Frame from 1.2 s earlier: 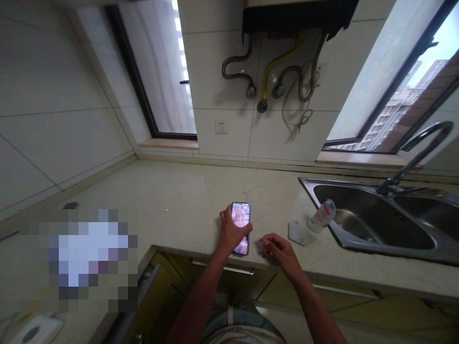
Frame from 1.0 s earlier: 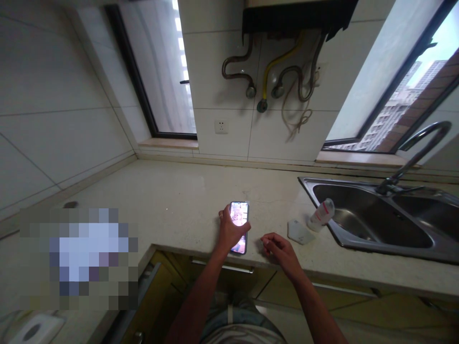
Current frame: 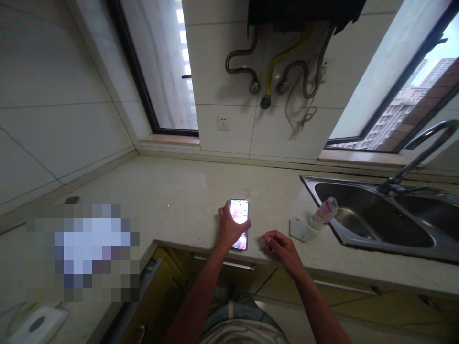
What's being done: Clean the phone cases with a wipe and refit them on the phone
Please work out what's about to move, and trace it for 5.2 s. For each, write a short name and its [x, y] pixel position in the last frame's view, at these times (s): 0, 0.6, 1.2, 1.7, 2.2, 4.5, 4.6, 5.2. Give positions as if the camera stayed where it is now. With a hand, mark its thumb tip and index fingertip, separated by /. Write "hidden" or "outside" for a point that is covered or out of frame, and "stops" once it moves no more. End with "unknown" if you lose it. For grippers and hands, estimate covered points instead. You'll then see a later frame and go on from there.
black smartphone: [239, 225] [238, 225] [238, 224] [240, 222] [247, 224] [247, 217] stops
teal cartoon phone case: [240, 226] [239, 226] [238, 225] [241, 223] [247, 225] [249, 218] stops
left hand: [247, 222]/[230, 202] [246, 221]/[230, 201] [245, 220]/[228, 202] [248, 215]/[229, 203] [241, 210]/[239, 210] [261, 235]/[237, 212] [262, 235]/[237, 212] [257, 236]/[253, 221]
right hand: [266, 237]/[265, 241] [266, 237]/[264, 241] [267, 238]/[265, 242] [257, 244]/[252, 236] [257, 241]/[250, 238] [261, 239]/[255, 231] [260, 240]/[253, 230] [258, 238]/[252, 225]

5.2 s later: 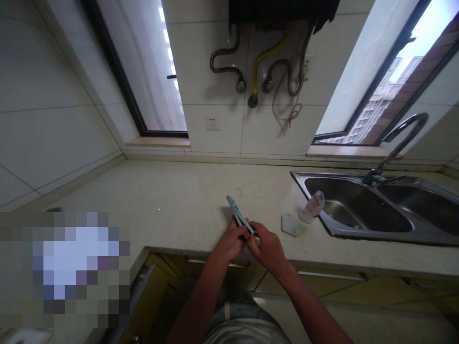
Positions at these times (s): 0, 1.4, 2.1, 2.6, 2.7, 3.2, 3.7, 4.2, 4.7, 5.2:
black smartphone: [238, 216] [219, 213] [217, 219] stops
teal cartoon phone case: [241, 215] [263, 218] [254, 221] stops
clear bottle with pink label: [312, 207] [312, 207] [312, 207] [312, 207] [312, 207] [312, 207] [307, 214] [301, 220] [279, 228] [273, 231]
left hand: [249, 234]/[245, 220] [228, 220]/[218, 206] [227, 226]/[219, 214] [227, 226]/[219, 216] [226, 225]/[219, 215] [224, 226]/[217, 216] [234, 228]/[232, 219] [276, 229]/[269, 219] [256, 219]/[255, 213] [246, 219]/[253, 219]
right hand: [251, 236]/[244, 224] [269, 226]/[278, 216] [262, 232]/[264, 224] [262, 234]/[262, 228] [260, 234]/[261, 228] [280, 233]/[278, 226] unknown

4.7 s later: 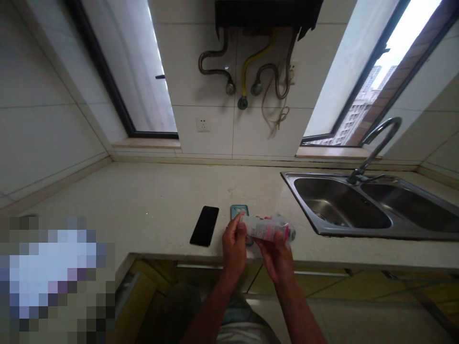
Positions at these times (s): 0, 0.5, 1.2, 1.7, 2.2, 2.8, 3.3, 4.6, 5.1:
clear bottle with pink label: [267, 228] [261, 232] [296, 226] [308, 221] [311, 224] [303, 212] [287, 217] [288, 222] [284, 225]
small grey wipe cloth: [279, 223] [279, 223] [279, 223] [281, 218] [252, 213] [254, 222] [254, 225] [251, 228] [248, 225]
left hand: [243, 221]/[244, 214] [234, 221]/[241, 221] [265, 220]/[265, 214] [278, 219]/[277, 220] [246, 210]/[253, 206] [237, 207]/[256, 211] [243, 212]/[255, 213] [245, 223]/[252, 216] [240, 217]/[248, 212]
right hand: [278, 231]/[269, 221] [276, 229]/[270, 226] [317, 223]/[311, 219] [330, 223]/[322, 219] [331, 225]/[323, 219] [290, 217]/[293, 201] [273, 222]/[278, 206] [296, 224]/[290, 214] [303, 220]/[297, 219]

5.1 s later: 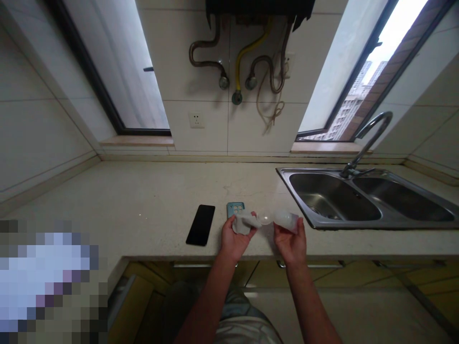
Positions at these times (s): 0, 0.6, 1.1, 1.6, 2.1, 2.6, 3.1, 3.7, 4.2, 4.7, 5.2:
teal cartoon phone case: [236, 218] [236, 218] [236, 218] [236, 218] [236, 218] [236, 218] [236, 218] [241, 218] [238, 230] stops
clear bottle with pink label: [280, 221] [285, 226] [281, 233] [300, 207] stops
small grey wipe cloth: [245, 223] [250, 226] [254, 228] [246, 221] [250, 226] [252, 240] [264, 232] [262, 226] [263, 229] [248, 208] [231, 233]
left hand: [237, 215]/[245, 210] [242, 217]/[249, 209] [248, 219]/[254, 213] [238, 214]/[245, 209] [242, 218]/[251, 212] [244, 220]/[254, 218] [235, 219]/[228, 210] [231, 210]/[232, 212] [231, 213]/[243, 210] [233, 211]/[239, 210] [225, 212]/[237, 208]
right hand: [299, 216]/[293, 215] [285, 221]/[285, 218] [273, 226]/[276, 218] [292, 203]/[297, 202] [301, 218]/[313, 209] [256, 232]/[255, 232] [264, 216]/[259, 217] [264, 220]/[260, 217] [267, 219]/[263, 216] [247, 208]/[243, 200] [233, 245]/[224, 234]

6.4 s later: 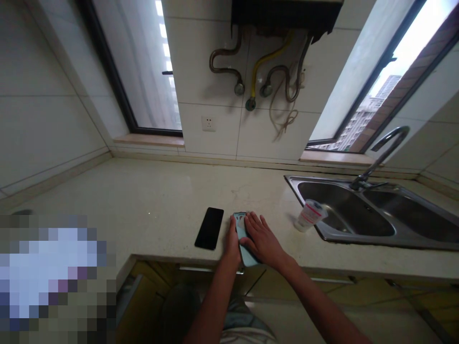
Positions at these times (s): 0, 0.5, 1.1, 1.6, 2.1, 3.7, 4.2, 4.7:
small grey wipe cloth: [245, 234] [235, 218] [242, 255] [256, 255] [265, 246] [236, 216] [236, 255] [249, 235]
left hand: [234, 216]/[247, 217] [232, 218]/[243, 211] [227, 219]/[236, 212] [228, 218]/[242, 216] [241, 219]/[245, 220] [232, 216]/[246, 212] [228, 216]/[245, 219] [235, 217]/[251, 221]
right hand: [240, 241]/[241, 218] [227, 240]/[229, 218] [254, 276]/[235, 267] [264, 260]/[253, 258] [274, 236]/[271, 235] [234, 230]/[228, 217] [241, 274]/[230, 255] [249, 253]/[246, 233]

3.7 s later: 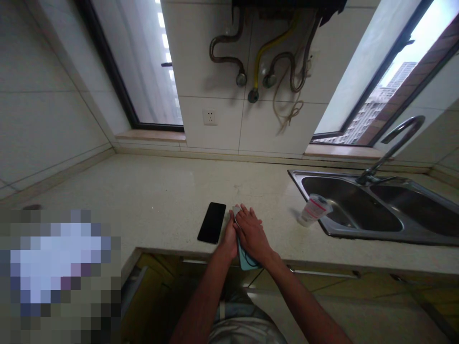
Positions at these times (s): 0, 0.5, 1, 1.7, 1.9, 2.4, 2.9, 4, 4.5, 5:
small grey wipe cloth: [237, 211] [238, 249] [251, 230] [249, 240] [243, 247] [244, 252] [248, 252] [254, 245] [256, 220] [238, 217]
left hand: [234, 210]/[248, 207] [229, 210]/[247, 214] [237, 211]/[253, 216] [233, 212]/[250, 216] [233, 212]/[248, 215] [233, 212]/[248, 213] [233, 213]/[249, 212] [232, 213]/[247, 212] [240, 212]/[253, 215] [237, 213]/[251, 220]
right hand: [236, 224]/[230, 212] [243, 267]/[232, 249] [251, 247]/[248, 228] [242, 271]/[247, 241] [234, 282]/[238, 248] [257, 270]/[242, 253] [258, 266]/[248, 253] [262, 256]/[256, 245] [259, 217]/[256, 213] [240, 218]/[234, 217]

